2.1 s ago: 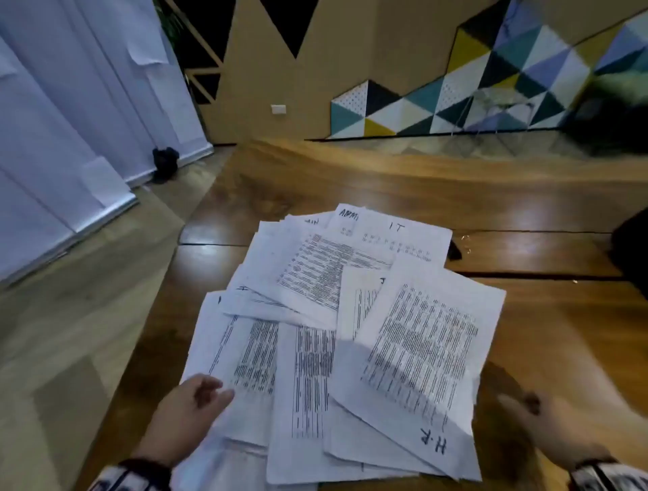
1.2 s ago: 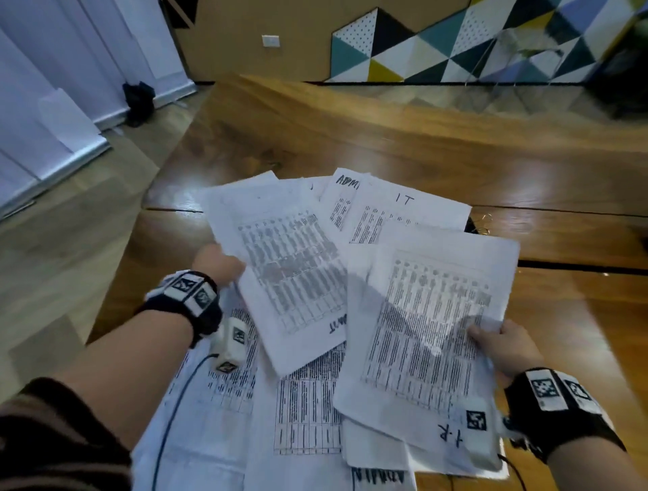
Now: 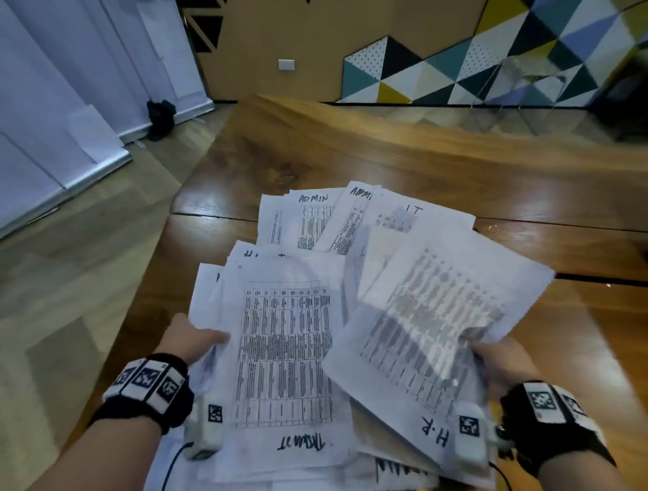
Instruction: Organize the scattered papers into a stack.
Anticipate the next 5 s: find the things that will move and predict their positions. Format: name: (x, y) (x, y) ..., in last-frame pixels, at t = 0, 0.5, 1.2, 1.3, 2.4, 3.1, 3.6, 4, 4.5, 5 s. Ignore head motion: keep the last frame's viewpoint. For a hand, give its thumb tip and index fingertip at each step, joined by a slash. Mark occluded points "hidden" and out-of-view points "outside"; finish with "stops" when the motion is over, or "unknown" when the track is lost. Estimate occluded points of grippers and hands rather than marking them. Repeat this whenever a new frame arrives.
stack of printed white papers: (349, 339) (334, 338) (354, 330) (354, 328) (330, 338) (306, 315) (282, 317) (244, 287) (290, 302) (297, 293)
left hand: (231, 338)/(202, 330) (249, 339)/(244, 329) (240, 341)/(237, 323) (240, 343)/(239, 325) (276, 333)/(265, 323) (249, 336)/(252, 319) (214, 340)/(216, 324) (167, 290)/(175, 278) (234, 284)/(211, 278) (262, 309)/(258, 294)
right hand: (462, 343)/(466, 355) (422, 330)/(417, 328) (483, 303)/(477, 304) (477, 292)/(469, 290) (377, 337)/(387, 321) (379, 282)/(390, 285) (377, 280)/(383, 274) (379, 298)/(381, 293) (374, 268)/(381, 290) (337, 298)/(351, 292)

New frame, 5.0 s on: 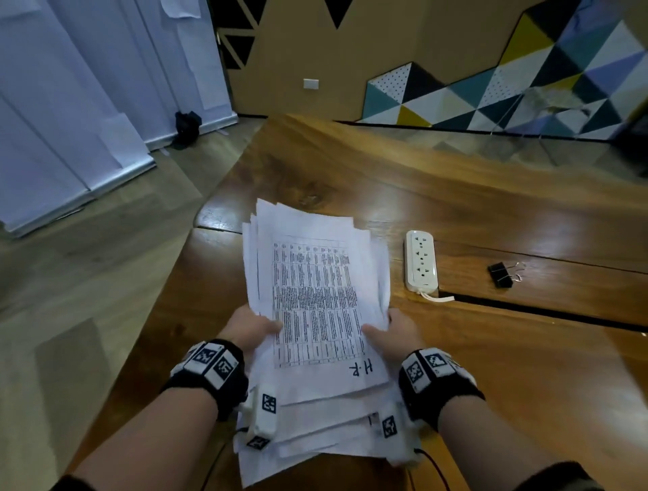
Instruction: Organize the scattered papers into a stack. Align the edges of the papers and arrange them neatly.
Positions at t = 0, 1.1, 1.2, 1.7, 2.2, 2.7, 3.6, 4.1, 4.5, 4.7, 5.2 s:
stack of printed white papers: (317, 319) (385, 300) (386, 298) (404, 321) (419, 301) (391, 321) (389, 261) (385, 305) (392, 311) (388, 309) (389, 306)
left hand: (279, 332)/(276, 315) (330, 311)/(316, 266) (342, 297)/(327, 276) (349, 326)/(351, 272) (368, 307)/(364, 270) (338, 259)/(350, 198) (301, 272)/(286, 249) (305, 299)/(299, 292) (281, 269)/(300, 307) (288, 272)/(298, 288) (300, 287)/(298, 276)
right hand: (357, 327)/(371, 321) (454, 331)/(461, 282) (438, 321)/(452, 292) (455, 332)/(458, 277) (464, 321)/(476, 269) (447, 308)/(461, 319) (472, 304)/(489, 273) (465, 317)/(494, 297) (510, 279)/(512, 308) (499, 287)/(520, 293) (494, 305)/(507, 309)

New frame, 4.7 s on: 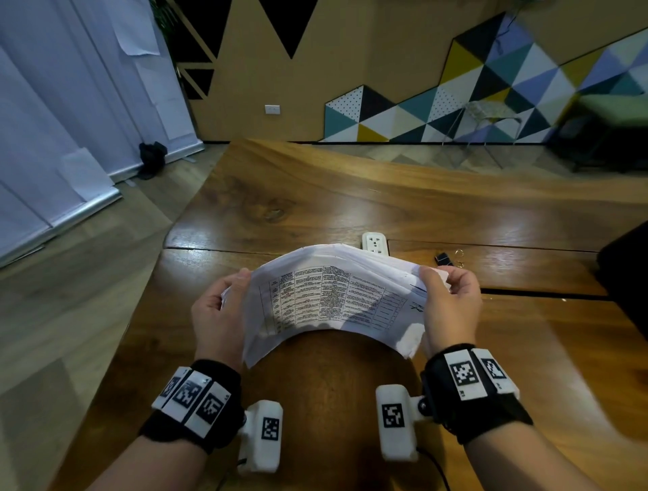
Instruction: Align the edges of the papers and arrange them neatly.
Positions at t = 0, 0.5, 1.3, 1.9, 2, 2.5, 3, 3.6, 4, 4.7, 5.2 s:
stack of printed white papers: (334, 293) (336, 290) (338, 283) (339, 305) (338, 295) (336, 303) (340, 298) (338, 310) (329, 314) (336, 278) (350, 281)
left hand: (247, 270)/(257, 283) (260, 283)/(258, 274) (249, 276)/(250, 278) (272, 313)/(273, 295) (274, 303)/(273, 291) (263, 308)/(264, 287) (271, 296)/(273, 284) (258, 312)/(263, 292) (264, 305)/(267, 296) (250, 253)/(259, 244) (312, 260)/(315, 247)
right hand: (422, 265)/(437, 267) (418, 279)/(424, 279) (436, 279)/(454, 254) (406, 317)/(411, 289) (401, 307)/(408, 283) (410, 310)/(419, 286) (401, 309)/(411, 284) (409, 315)/(417, 295) (373, 297)/(381, 277) (366, 263)/(380, 271) (383, 264)/(383, 229)

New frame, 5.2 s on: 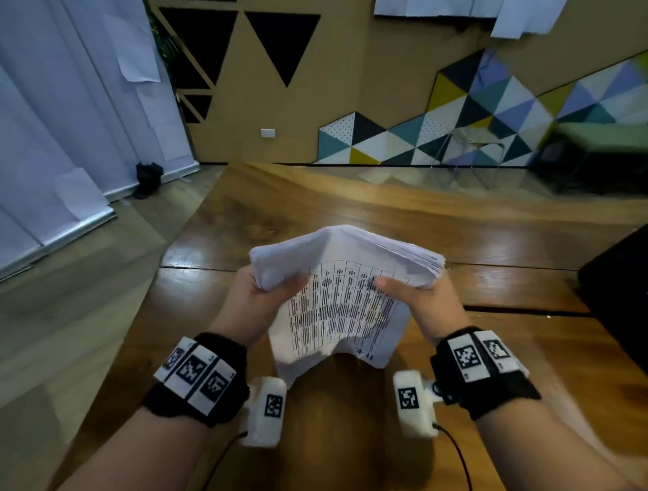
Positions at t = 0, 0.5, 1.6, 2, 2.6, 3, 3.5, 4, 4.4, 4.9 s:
left hand: (305, 279)/(309, 267) (270, 223)/(291, 239) (267, 250)/(268, 248) (269, 229)/(289, 234) (358, 246)/(365, 220) (313, 238)/(296, 243) (300, 238)/(307, 229) (311, 261)/(321, 250) (330, 243)/(335, 220) (336, 235)/(333, 236)
right hand: (372, 282)/(372, 250) (395, 233)/(382, 250) (384, 258)/(389, 258) (385, 251)/(387, 250) (390, 240)/(377, 249) (395, 240)/(384, 254) (405, 219)/(395, 235) (394, 265)/(392, 253) (389, 250)/(390, 237) (388, 242)/(391, 242)

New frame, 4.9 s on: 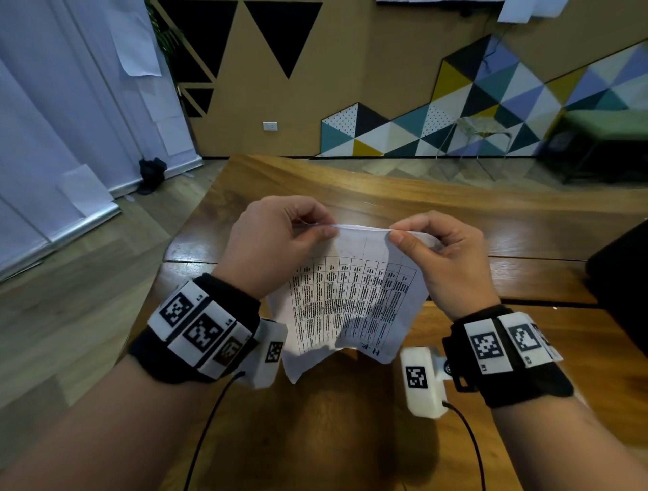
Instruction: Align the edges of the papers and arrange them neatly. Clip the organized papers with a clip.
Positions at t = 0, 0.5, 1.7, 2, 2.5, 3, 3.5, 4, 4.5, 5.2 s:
stack of printed white papers: (344, 296) (348, 290) (352, 268) (352, 278) (353, 292) (350, 299) (349, 303) (351, 288) (352, 291) (345, 306)
black binder clip: hidden (442, 271) (427, 295) (430, 315) (414, 172) (355, 221) (361, 229) (366, 218) (365, 217) (355, 226)
left hand: (337, 226)/(334, 228) (330, 222)/(329, 222) (330, 217)/(332, 215) (331, 221)/(333, 219) (338, 224)/(338, 224) (338, 229)/(342, 226) (342, 231)/(339, 226) (324, 214)/(328, 215) (324, 212)/(328, 212) (339, 232)/(344, 217)
right hand: (390, 233)/(393, 233) (467, 223)/(454, 217) (433, 280)/(438, 281) (428, 304)/(437, 310) (440, 169)/(442, 145) (359, 222)/(365, 199) (353, 229)/(352, 204) (349, 210)/(356, 188) (351, 214)/(357, 187) (350, 230)/(359, 196)

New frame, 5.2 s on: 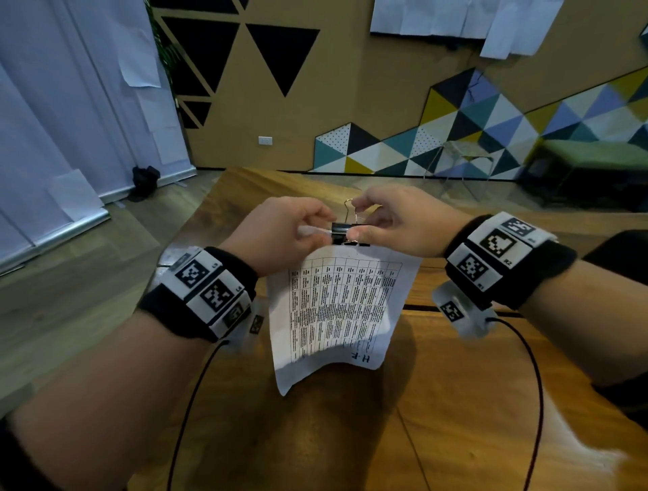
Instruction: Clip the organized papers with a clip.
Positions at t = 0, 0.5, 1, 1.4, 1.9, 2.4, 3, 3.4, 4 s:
stack of printed white papers: (336, 306) (337, 307) (337, 308) (339, 312) (333, 308) (306, 383) (299, 379) (298, 350) (299, 350)
black binder clip: (346, 234) (350, 237) (349, 237) (349, 239) (339, 231) (304, 294) (300, 298) (303, 279) (302, 280)
left hand: (332, 238)/(337, 225) (340, 244)/(343, 227) (341, 245)/(343, 230) (346, 242)/(348, 230) (320, 237)/(326, 224) (273, 297)/(271, 295) (247, 367)/(248, 360) (249, 332)/(251, 324) (240, 381)/(249, 358)
right hand: (342, 236)/(351, 207) (341, 271)/(344, 207) (336, 279)/(356, 242) (339, 269)/(360, 251) (367, 253)/(370, 257) (347, 293)/(344, 292) (348, 362)/(351, 358) (345, 332)/(348, 334) (352, 376)/(352, 376)

